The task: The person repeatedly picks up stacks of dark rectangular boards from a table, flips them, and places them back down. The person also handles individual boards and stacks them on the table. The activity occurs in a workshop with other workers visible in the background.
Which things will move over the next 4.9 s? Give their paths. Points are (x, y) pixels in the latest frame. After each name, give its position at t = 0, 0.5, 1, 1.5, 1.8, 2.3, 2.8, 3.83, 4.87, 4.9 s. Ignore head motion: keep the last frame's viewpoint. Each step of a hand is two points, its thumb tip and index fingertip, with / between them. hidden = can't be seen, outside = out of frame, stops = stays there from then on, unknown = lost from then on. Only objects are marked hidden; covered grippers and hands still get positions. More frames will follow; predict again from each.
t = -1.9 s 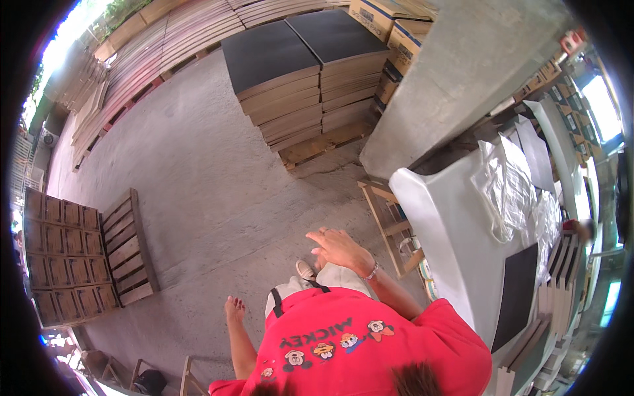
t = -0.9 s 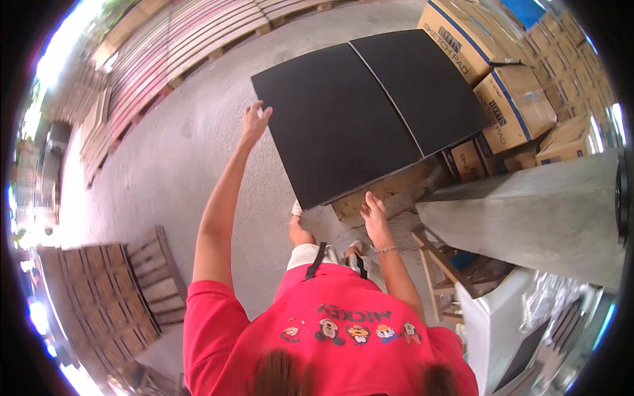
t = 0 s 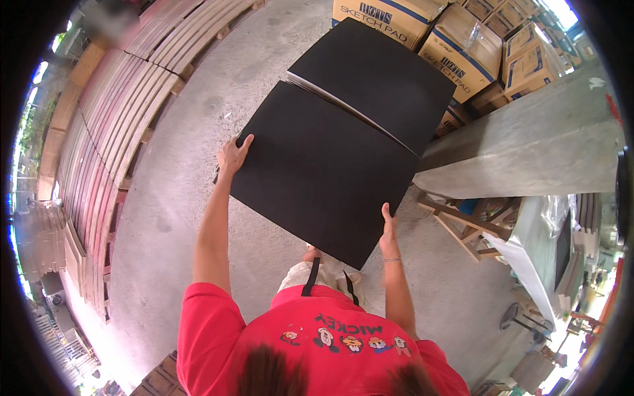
thick stack of black boards: (319, 170) (333, 231) (386, 287) (466, 335) (498, 342) (552, 313) (565, 274) (583, 272) stops
left hand: (251, 137)/(235, 143) (247, 186)/(242, 189) (310, 235)/(289, 224) (479, 279)/(465, 267) (522, 290)/(514, 282) (561, 260)/(555, 259) (557, 239)/(547, 223) (568, 263)/(560, 245) (577, 288)/(581, 276) unknown
right hand: (385, 204)/(385, 205) (395, 257)/(390, 248) (409, 305)/(407, 293) (449, 364)/(447, 355) (470, 376)/(462, 370) (528, 354)/(526, 350) (554, 310)/(554, 304) (583, 289)/(586, 263) (582, 294)/(584, 266) (582, 294)/(584, 266)

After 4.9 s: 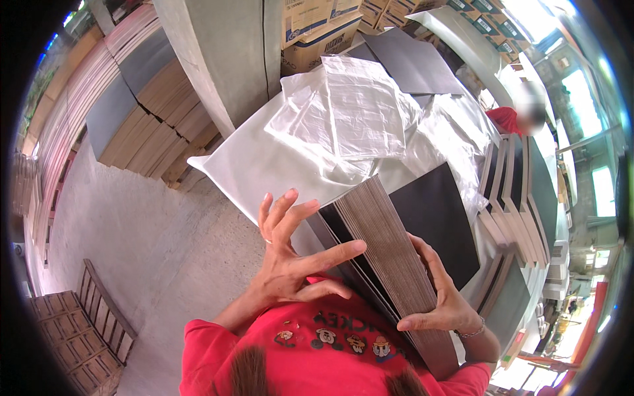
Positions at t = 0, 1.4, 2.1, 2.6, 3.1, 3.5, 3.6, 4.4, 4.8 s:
right hand: (396, 332)/(407, 235) (401, 323)/(409, 228) (405, 319)/(409, 228) (404, 315)/(410, 227) (407, 308)/(409, 227) (409, 306)/(408, 228) (409, 305)/(410, 228) (414, 300)/(409, 227) (417, 292)/(411, 225)

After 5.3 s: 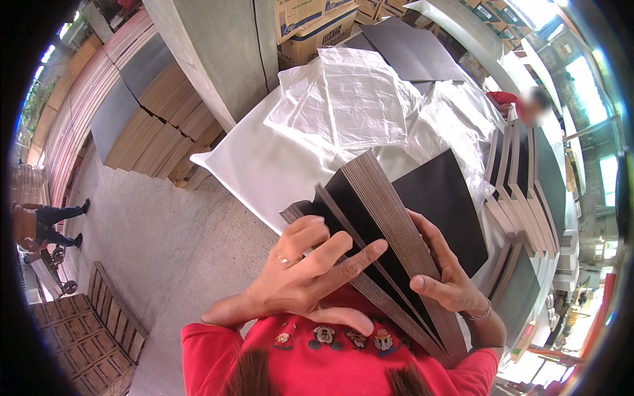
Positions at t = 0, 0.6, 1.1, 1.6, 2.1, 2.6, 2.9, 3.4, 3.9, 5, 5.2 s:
left hand: (368, 331)/(377, 241) (375, 327)/(388, 233) (368, 336)/(369, 253) (373, 332)/(392, 233) (373, 332)/(380, 244) (381, 326)/(402, 230) (377, 329)/(398, 235) (377, 329)/(378, 253) (383, 329)/(403, 226) (378, 334)/(407, 232) (375, 334)/(404, 234)
right hand: (413, 283)/(407, 213) (415, 281)/(408, 211) (415, 281)/(409, 211) (415, 279)/(409, 211) (416, 281)/(410, 211) (416, 276)/(411, 208) (415, 275)/(412, 208) (417, 275)/(410, 210) (421, 268)/(411, 208) (424, 263)/(411, 208) (426, 263)/(410, 208)

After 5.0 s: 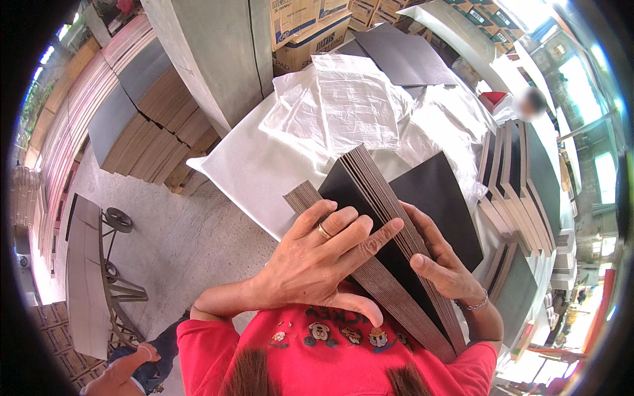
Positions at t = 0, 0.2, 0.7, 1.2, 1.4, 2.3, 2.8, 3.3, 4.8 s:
thick stack of black boards: (378, 247) (376, 248) (380, 248) (379, 246) (382, 245) (380, 248) (386, 245) (410, 305) (438, 334)
left hand: (371, 328)/(396, 225) (368, 328)/(393, 228) (386, 317)/(395, 222) (376, 324)/(396, 228) (379, 320)/(397, 229) (379, 319)/(401, 231) (374, 309)/(390, 241) (323, 250)/(366, 211) (410, 294)/(421, 252)

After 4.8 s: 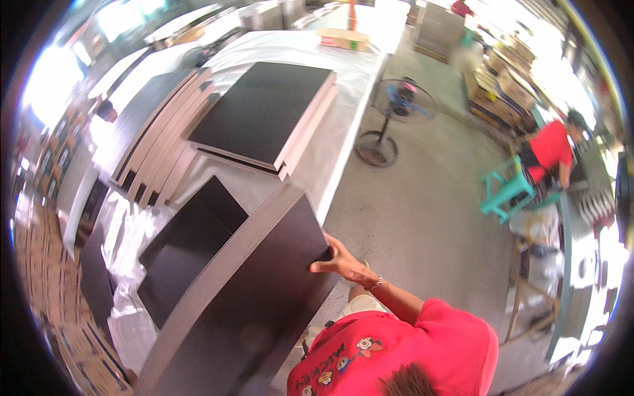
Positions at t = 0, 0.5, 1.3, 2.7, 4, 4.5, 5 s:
thick stack of black boards: (243, 307) (272, 173) (258, 104) (256, 99) stops
thin stack of black boards: (183, 272) (183, 272) (183, 272) (209, 304) (205, 267) (203, 266) (189, 295)
flat black board: (210, 218) (210, 218) (210, 218) (210, 218) (215, 260) (211, 266) (188, 290)
left hand: (204, 360)/(170, 356) (250, 288)/(221, 295) (222, 111)/(207, 145) (190, 334)/(184, 342) (171, 291)/(167, 306) (171, 315)/(176, 315) (181, 374)/(174, 370)
right hand: (308, 270)/(304, 233) (357, 117)/(355, 113) (283, 53)/(293, 53) (249, 244)/(244, 233) (250, 211)/(261, 199) (250, 203)/(247, 190) (251, 189)/(242, 171)

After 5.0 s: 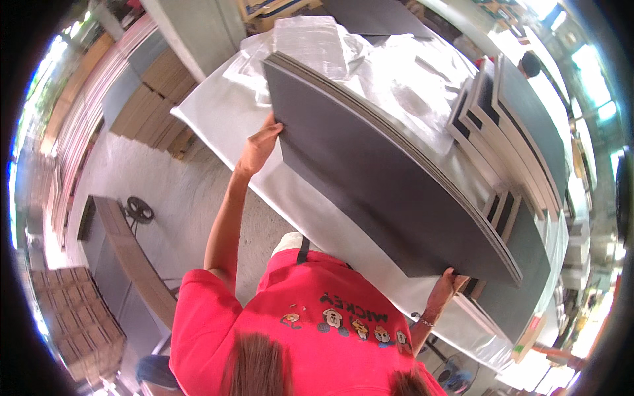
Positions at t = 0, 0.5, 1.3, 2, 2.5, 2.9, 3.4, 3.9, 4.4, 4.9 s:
thin stack of black boards: (381, 178) (365, 194) (352, 171) stops
flat black board: (384, 174) (367, 192) (359, 181) stops
stack of black boards: (124, 93) (124, 93) (124, 93) (124, 93) (124, 93) (124, 93) (123, 96) (123, 96) (119, 104) (121, 123)
left hand: (281, 123)/(283, 104) (313, 119)/(297, 109) (237, 169)/(242, 162) (143, 210)/(149, 208) (129, 198)/(134, 201) (109, 107)/(108, 108) (122, 88)/(122, 91) (121, 89)/(120, 91) (113, 105)/(112, 110) unknown
right hand: (453, 267)/(470, 260) (445, 251)/(457, 241) (413, 211)/(427, 213) (200, 78)/(204, 67) (127, 142)/(127, 141) (135, 116)/(145, 117) (134, 110)/(144, 114) (131, 108)/(144, 112) (133, 114)/(145, 116) (140, 130)/(155, 136)

